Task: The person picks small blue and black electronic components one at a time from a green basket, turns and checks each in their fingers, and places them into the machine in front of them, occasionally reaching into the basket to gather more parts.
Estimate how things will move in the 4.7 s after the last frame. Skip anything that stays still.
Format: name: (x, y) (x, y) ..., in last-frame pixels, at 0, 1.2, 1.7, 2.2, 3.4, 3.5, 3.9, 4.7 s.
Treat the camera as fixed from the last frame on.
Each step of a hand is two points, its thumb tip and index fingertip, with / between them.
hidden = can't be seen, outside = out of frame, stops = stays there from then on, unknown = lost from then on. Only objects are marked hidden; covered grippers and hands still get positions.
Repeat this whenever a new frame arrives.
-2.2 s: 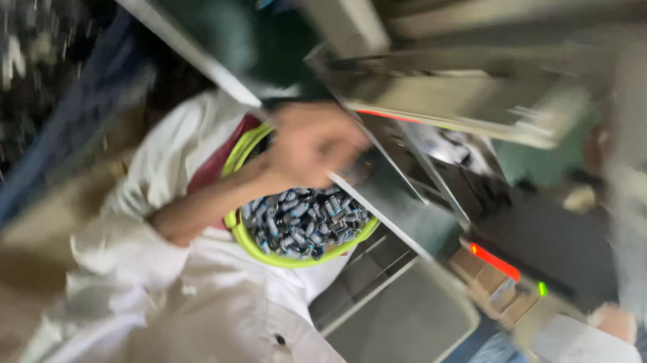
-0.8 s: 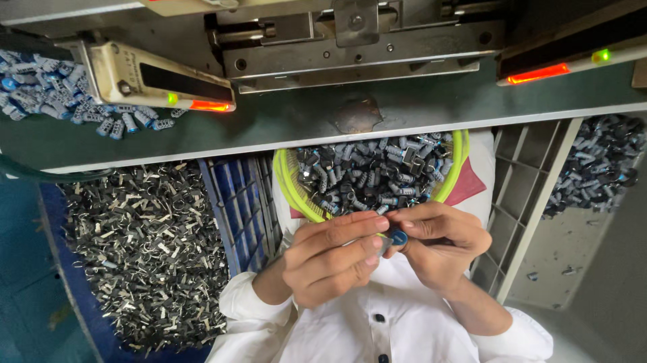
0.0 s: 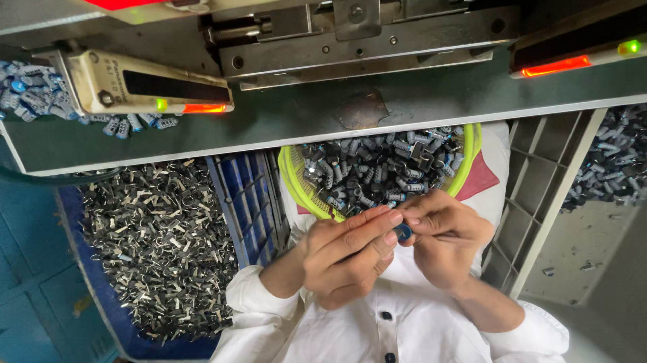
small grey component with blue cap: (401, 233) (529, 180) hidden hidden hidden hidden hidden hidden
small grey component with blue cap: hidden hidden hidden hidden (402, 195) (402, 193) (444, 118) hidden
left hand: (393, 240)/(377, 246) (62, 87)/(15, 88) (57, 6)/outside (361, 206)/(368, 194) (372, 208)/(377, 203) (377, 212)/(382, 208) (343, 189)/(345, 182) (340, 193)/(346, 187)
right hand: (406, 220)/(412, 225) (535, 163)/(557, 164) (542, 124)/(590, 94) (394, 196)/(380, 174) (412, 193)/(427, 184) (408, 194)/(423, 185) (435, 126)/(461, 108) (363, 170)/(359, 150)

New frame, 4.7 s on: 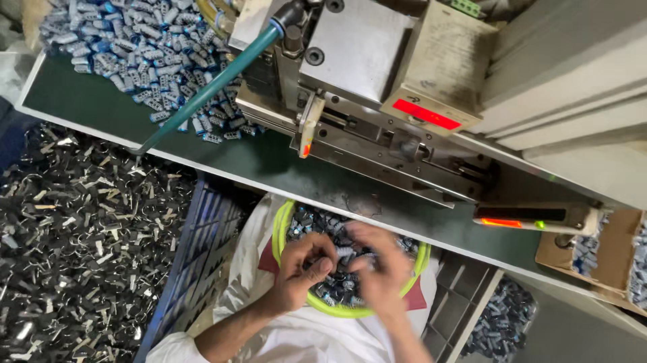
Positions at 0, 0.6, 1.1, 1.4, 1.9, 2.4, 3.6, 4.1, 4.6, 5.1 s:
small grey component with blue cap: hidden (360, 269) (371, 265) (436, 180) (399, 150) (399, 149) hidden hidden hidden hidden
small grey component with blue cap: hidden hidden hidden hidden hidden (348, 282) (441, 239) (404, 154) stops
left hand: (330, 263)/(331, 261) (342, 270)/(341, 260) (295, 308)/(299, 284) (318, 276)/(315, 260) (363, 282)/(366, 276) (343, 280)/(352, 263) (305, 259)/(319, 252) (297, 261)/(300, 264) (331, 279)/(328, 268) (333, 278)/(330, 271)
right hand: (351, 253)/(359, 237) (363, 271)/(380, 266) (365, 264)/(381, 256) (434, 185)/(458, 196) (421, 159)/(416, 155) (349, 292)/(360, 274) (426, 234)/(457, 241) (418, 172)/(409, 170) (343, 282)/(350, 276) (341, 280)/(361, 281)

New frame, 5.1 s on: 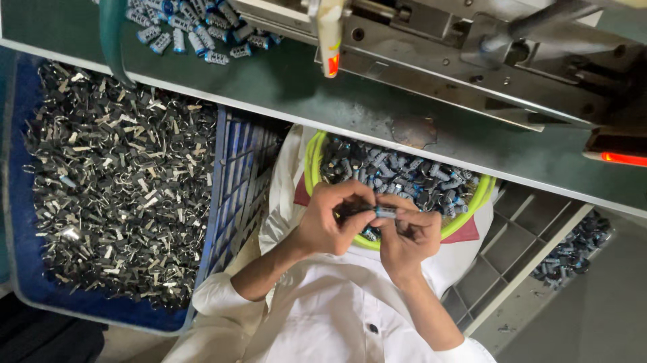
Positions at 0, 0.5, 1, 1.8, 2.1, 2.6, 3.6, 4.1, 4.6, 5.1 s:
small grey component with blue cap: (384, 213) (456, 176) (489, 41) (475, 45) (475, 45) hidden hidden hidden hidden hidden
small grey component with blue cap: hidden hidden hidden (389, 212) (387, 202) (397, 208) (484, 43) (490, 46) hidden hidden
small grey component with blue cap: hidden hidden hidden hidden hidden hidden hidden (377, 206) (426, 195) (478, 42)
left hand: (375, 213)/(372, 205) (289, 175)/(289, 176) (409, 200)/(401, 178) (380, 192)/(377, 193) (386, 205)/(380, 181) (379, 210)/(374, 213) (362, 209)/(362, 200) (369, 210)/(367, 201) (324, 209)/(324, 211) (382, 197)/(396, 183)
right hand: (384, 212)/(408, 213) (456, 169)/(467, 162) (518, 37)/(509, 33) (388, 221)/(417, 196) (403, 213)/(406, 204) (402, 206)/(419, 210) (512, 84)/(500, 85) (387, 204)/(400, 200) (428, 190)/(447, 184) (502, 49)/(502, 50)

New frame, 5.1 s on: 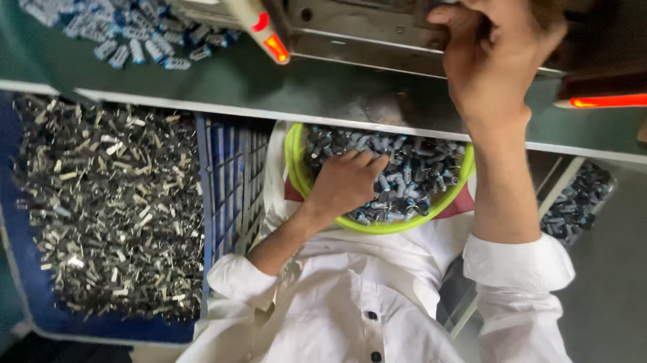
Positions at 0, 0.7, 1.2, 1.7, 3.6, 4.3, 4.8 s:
small grey component with blue cap: hidden (386, 193) (402, 179) (454, 0) hidden hidden hidden
small grey component with blue cap: hidden hidden hidden hidden hidden (345, 183) (388, 194)
left hand: (371, 179)/(382, 163) (372, 204)/(380, 189) (381, 205)/(375, 197) (322, 191)/(340, 203) (376, 178)/(382, 172) (329, 179)/(326, 171) (369, 192)/(370, 187)
right hand: (459, 6)/(457, 6) (388, 201)/(393, 190) (403, 177)/(417, 176) outside (467, 9)/(454, 22) (351, 210)/(363, 177) (386, 195)/(398, 182)

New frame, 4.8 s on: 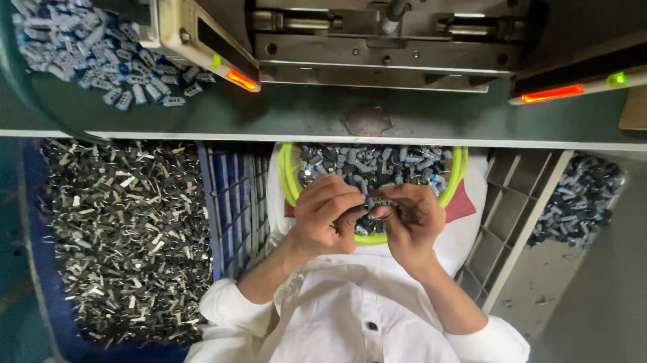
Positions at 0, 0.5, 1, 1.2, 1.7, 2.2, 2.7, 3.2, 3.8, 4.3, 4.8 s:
small grey component with blue cap: hidden hidden hidden hidden (394, 208) (385, 214) (391, 204) (387, 28) (396, 28) (403, 28) hidden
small grey component with blue cap: hidden hidden hidden hidden hidden hidden hidden hidden hidden (389, 209) (407, 197)
left hand: (358, 202)/(357, 198) (278, 190)/(275, 190) (350, 206)/(348, 198) (349, 204)/(346, 194) (377, 217)/(373, 203) (374, 223)/(369, 211) (361, 231)/(357, 223) (317, 213)/(337, 221) (302, 229)/(330, 234) (356, 217)/(359, 206) (204, 331)/(233, 298)
right hand: (379, 205)/(387, 191) (366, 202)/(365, 185) (361, 206)/(367, 180) (365, 206)/(365, 183) (394, 205)/(395, 200) (389, 212)/(402, 207) (386, 209)/(402, 201) (419, 66)/(419, 53) (385, 171)/(379, 156) (394, 207)/(399, 201) (410, 184)/(421, 182)

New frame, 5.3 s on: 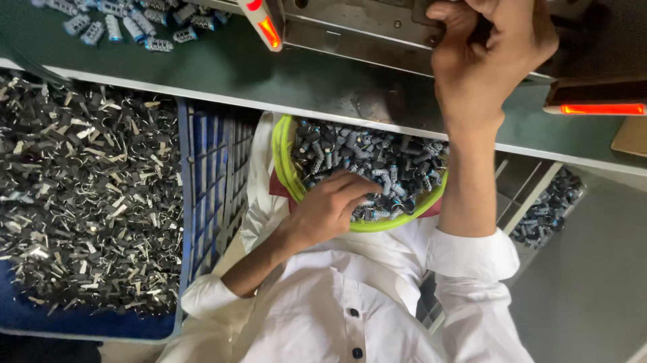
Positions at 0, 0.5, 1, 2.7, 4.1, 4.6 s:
small grey component with blue cap: (415, 112) (435, 6) (435, 6) hidden hidden hidden
small grey component with blue cap: hidden hidden hidden hidden (445, 122) (433, 7)
left hand: (362, 201)/(375, 189) (390, 199)/(396, 189) (369, 206)/(369, 197) (381, 199)/(370, 187) (310, 212)/(326, 198) (388, 194)/(374, 189)
right hand: outside (424, 179)/(424, 182) (373, 213)/(384, 205) unknown

